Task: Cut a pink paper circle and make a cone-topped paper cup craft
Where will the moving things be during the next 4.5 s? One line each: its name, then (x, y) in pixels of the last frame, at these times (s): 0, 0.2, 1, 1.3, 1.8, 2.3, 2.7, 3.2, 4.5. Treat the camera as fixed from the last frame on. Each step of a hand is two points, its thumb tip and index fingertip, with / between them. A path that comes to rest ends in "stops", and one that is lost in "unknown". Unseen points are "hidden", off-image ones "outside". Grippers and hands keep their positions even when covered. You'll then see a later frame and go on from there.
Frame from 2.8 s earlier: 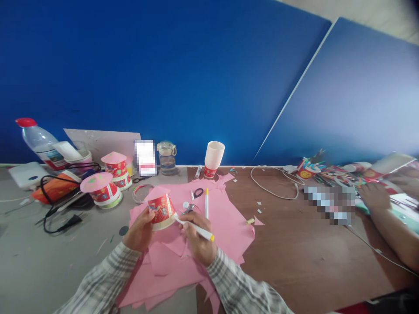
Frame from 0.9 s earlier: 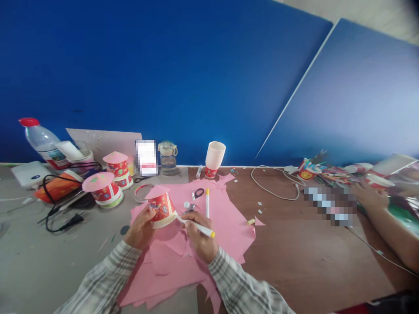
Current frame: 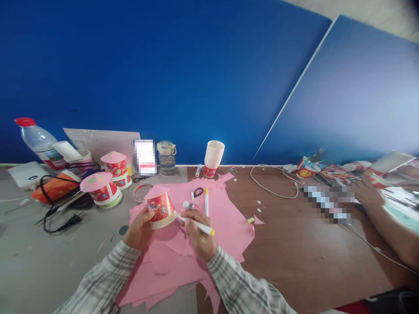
white marker with yellow end: (197, 225) (197, 225) (190, 241) (189, 240) (189, 239) (194, 230) (198, 226) (192, 232) (192, 235)
right hand: (187, 220)/(181, 218) (188, 219)/(181, 218) (176, 235)/(169, 230) (176, 234)/(169, 228) (176, 233)/(170, 227) (184, 225)/(177, 222) (188, 221)/(181, 220) (181, 227)/(174, 224) (181, 229)/(173, 227)

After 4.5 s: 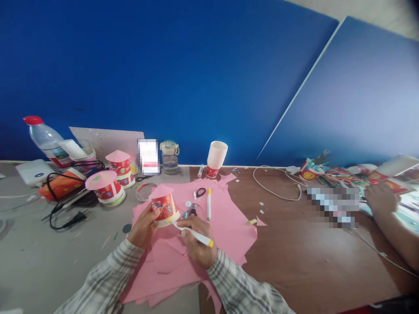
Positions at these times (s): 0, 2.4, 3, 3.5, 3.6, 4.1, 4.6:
red paper cup with pink cone top: (164, 208) (174, 208) (176, 210) (178, 214) stops
white marker with yellow end: (195, 235) hidden (208, 216) stops
left hand: (159, 210)/(163, 199) (173, 223)/(174, 198) (174, 222)/(178, 202) (176, 232)/(181, 201) stops

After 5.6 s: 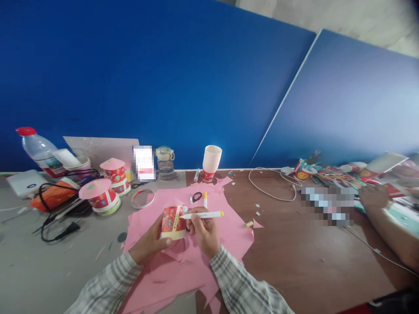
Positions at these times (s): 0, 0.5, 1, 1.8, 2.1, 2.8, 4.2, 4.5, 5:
right hand: (193, 214)/(191, 216) (193, 214)/(191, 217) (189, 220)/(189, 224) (188, 219)/(187, 222) (187, 220)/(187, 225) (190, 216)/(189, 221) (192, 214)/(190, 218) (188, 219)/(188, 224) (187, 219)/(187, 223)

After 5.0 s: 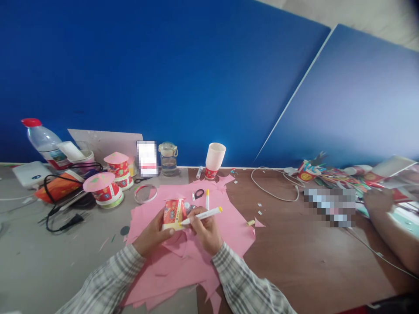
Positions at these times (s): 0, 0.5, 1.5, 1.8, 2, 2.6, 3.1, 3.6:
left hand: (175, 231)/(178, 206) (176, 232)/(178, 206) (180, 235)/(179, 205) (180, 235)/(179, 205) stops

